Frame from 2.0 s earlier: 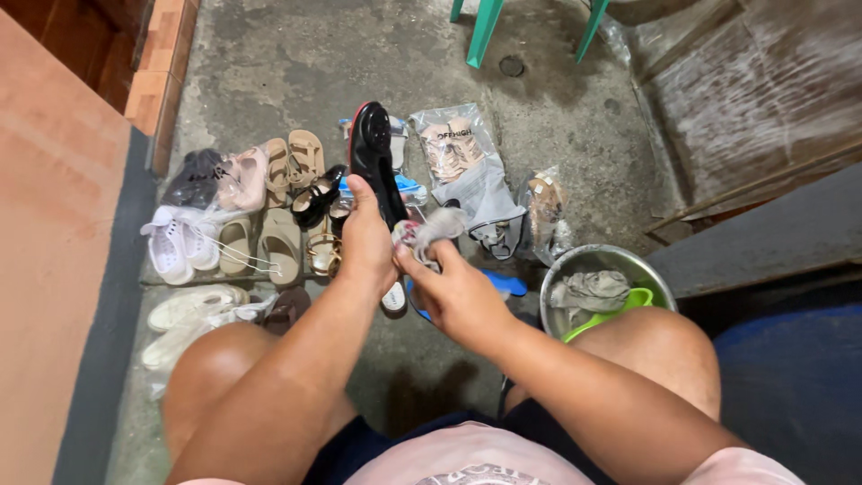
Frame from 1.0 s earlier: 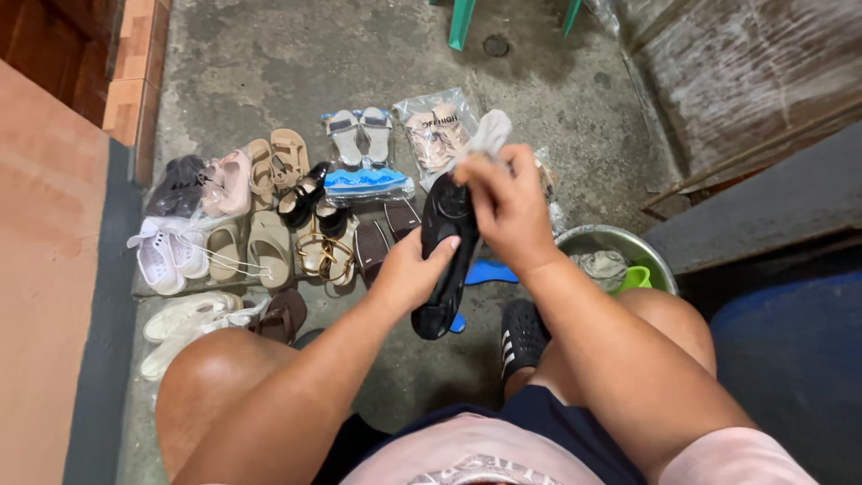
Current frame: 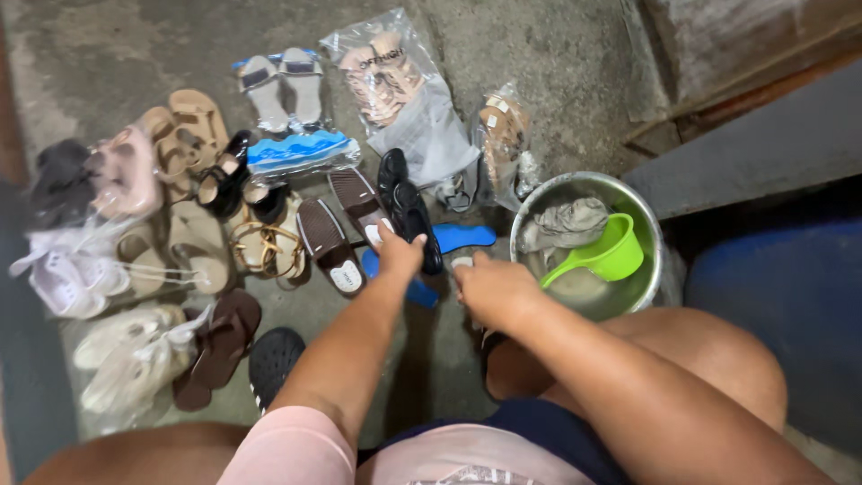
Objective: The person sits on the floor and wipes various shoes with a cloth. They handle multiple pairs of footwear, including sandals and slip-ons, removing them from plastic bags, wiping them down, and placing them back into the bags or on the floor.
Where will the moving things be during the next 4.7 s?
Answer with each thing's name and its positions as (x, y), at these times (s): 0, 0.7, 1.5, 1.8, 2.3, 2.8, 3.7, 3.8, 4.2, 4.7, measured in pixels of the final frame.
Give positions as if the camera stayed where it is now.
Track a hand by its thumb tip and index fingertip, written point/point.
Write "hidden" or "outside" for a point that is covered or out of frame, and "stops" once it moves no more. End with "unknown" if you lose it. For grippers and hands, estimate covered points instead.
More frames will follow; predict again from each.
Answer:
black shoe with red sole: (416, 226) (461, 242) stops
grey wiping cloth: (465, 269) (478, 247) (475, 256) (468, 274) (479, 257) (414, 251) (362, 254) (281, 300) (405, 218) (341, 315)
grey slip-on shoe with cream sole: (455, 186) (452, 190) (437, 148) (449, 130) (381, 222) (337, 288) (349, 278) (401, 261) (349, 304) (308, 272)
frosted grey plastic shoe bag: (426, 141) (421, 137) (422, 125) (433, 124) (421, 202) stops
left hand: (415, 235)/(394, 221) (448, 188)/(439, 178) (455, 161)/(453, 153) (439, 128)/(432, 104) (306, 219)/(334, 193) (309, 314)/(311, 286) (318, 290)/(321, 269) (316, 280)/(331, 268) (311, 313)/(307, 290) (312, 278)/(314, 249)
right hand: (463, 298)/(468, 282) (507, 326)/(483, 269) (468, 271)/(480, 261) (468, 268)/(479, 258) (488, 195)/(488, 204) (381, 285)/(362, 239) (417, 247)/(395, 253) (321, 382)/(320, 321) (431, 188)/(422, 198) (344, 331)/(356, 303)

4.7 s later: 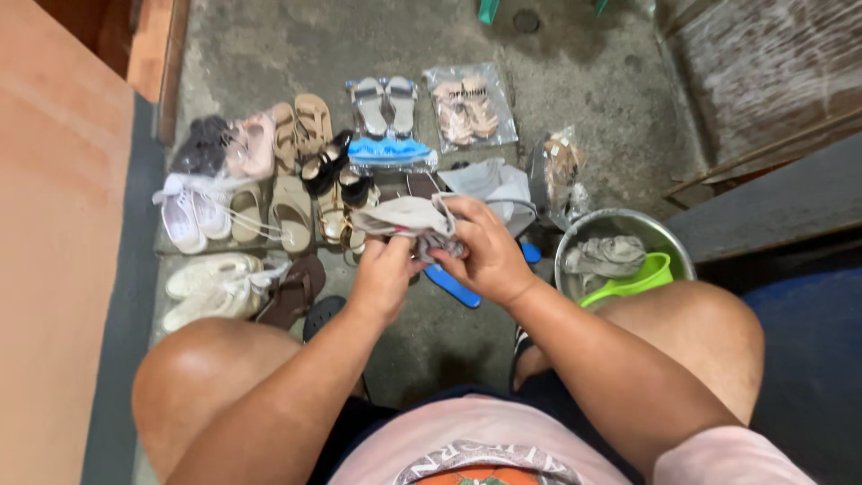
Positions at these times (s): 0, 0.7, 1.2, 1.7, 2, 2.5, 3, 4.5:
grey wiping cloth: (434, 236) (444, 226) (475, 245) (423, 260) (473, 219) (455, 216) (452, 162) (399, 243)
grey slip-on shoe with cream sole: (401, 220) (403, 209) (366, 221) (414, 222) (409, 239) (431, 222) (436, 242) (373, 171)
left hand: (404, 224)/(407, 206) (417, 193)/(390, 187) (328, 166)/(322, 172) (372, 189)/(405, 179) (371, 189)/(408, 185) (433, 196)/(419, 171) (425, 158)/(423, 148) (342, 117)/(373, 130)
right hand: (430, 253)/(450, 225) (431, 241)/(431, 205) (480, 245)/(469, 235) (407, 306)/(413, 257) (496, 208)/(496, 202) (465, 179)/(458, 162) (439, 138)/(437, 121) (422, 275)/(404, 270)

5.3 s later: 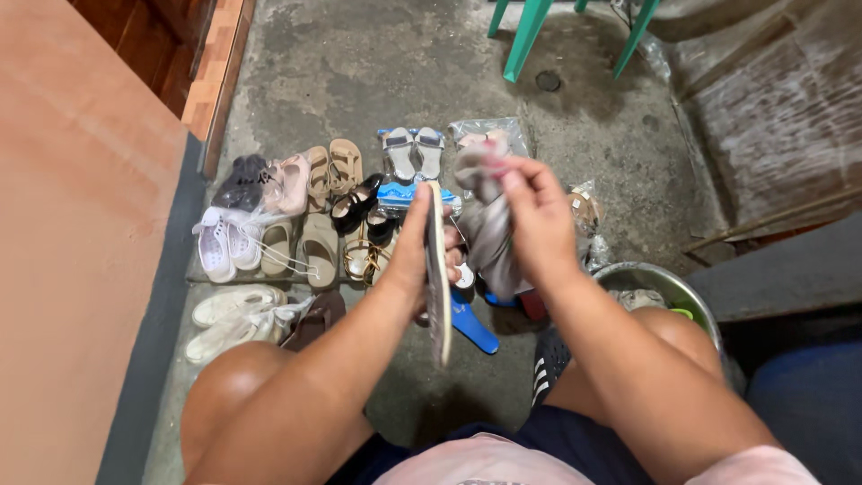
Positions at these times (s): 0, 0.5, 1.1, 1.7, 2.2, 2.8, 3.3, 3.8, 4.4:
grey wiping cloth: (489, 216) (484, 294) (447, 314) (432, 273) (474, 299) (466, 310) (504, 295) (491, 289) (479, 275)
grey slip-on shoe with cream sole: (438, 273) (424, 243) (411, 215) (384, 237) (432, 217) (430, 213) (422, 225) (428, 241) (452, 244)
left hand: (417, 188)/(449, 215) (387, 180)/(437, 183) (376, 167)/(425, 158) (324, 194)/(372, 180) (417, 205)/(359, 213) (473, 242)/(450, 233) (451, 241)/(441, 238) (471, 280)/(440, 262) (446, 216)/(425, 209)
right hand: (498, 182)/(492, 162) (471, 258)/(466, 234) (427, 292)/(424, 253) (444, 311)/(418, 285) (471, 246)/(473, 224) (481, 246)/(478, 232) (475, 263)/(475, 246) (484, 230)/(473, 216) (487, 236)/(491, 204)

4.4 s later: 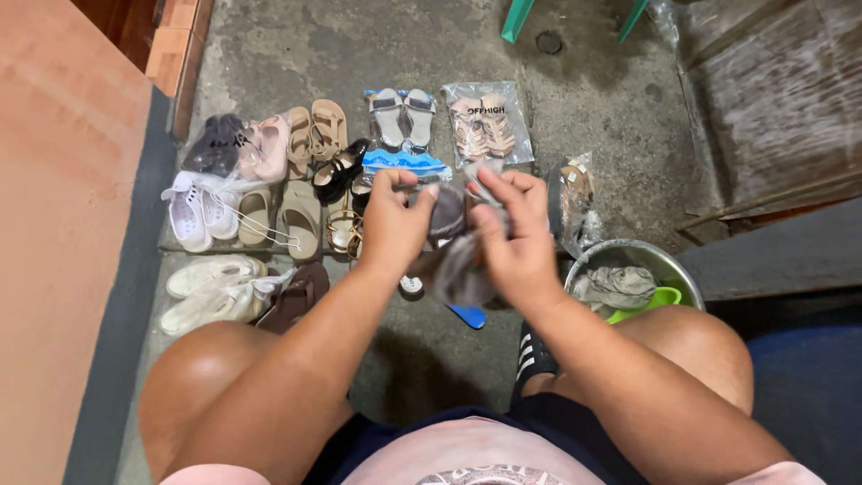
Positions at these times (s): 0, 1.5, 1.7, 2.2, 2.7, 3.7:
grey slip-on shoe with cream sole: (442, 218) (398, 244) stops
frosted grey plastic shoe bag: (519, 240) (519, 240) (519, 240) (547, 78) (535, 96) (528, 112)
left hand: (434, 190)/(412, 182) (482, 287)/(474, 287) (505, 279)/(499, 260) (498, 227)/(498, 188) (487, 216)/(489, 215) (474, 220)/(469, 209)
right hand: (479, 214)/(484, 178) (514, 326)/(507, 313) (536, 333)/(519, 301) (515, 281)/(512, 280) (508, 280)/(505, 274) (501, 274)/(511, 257)

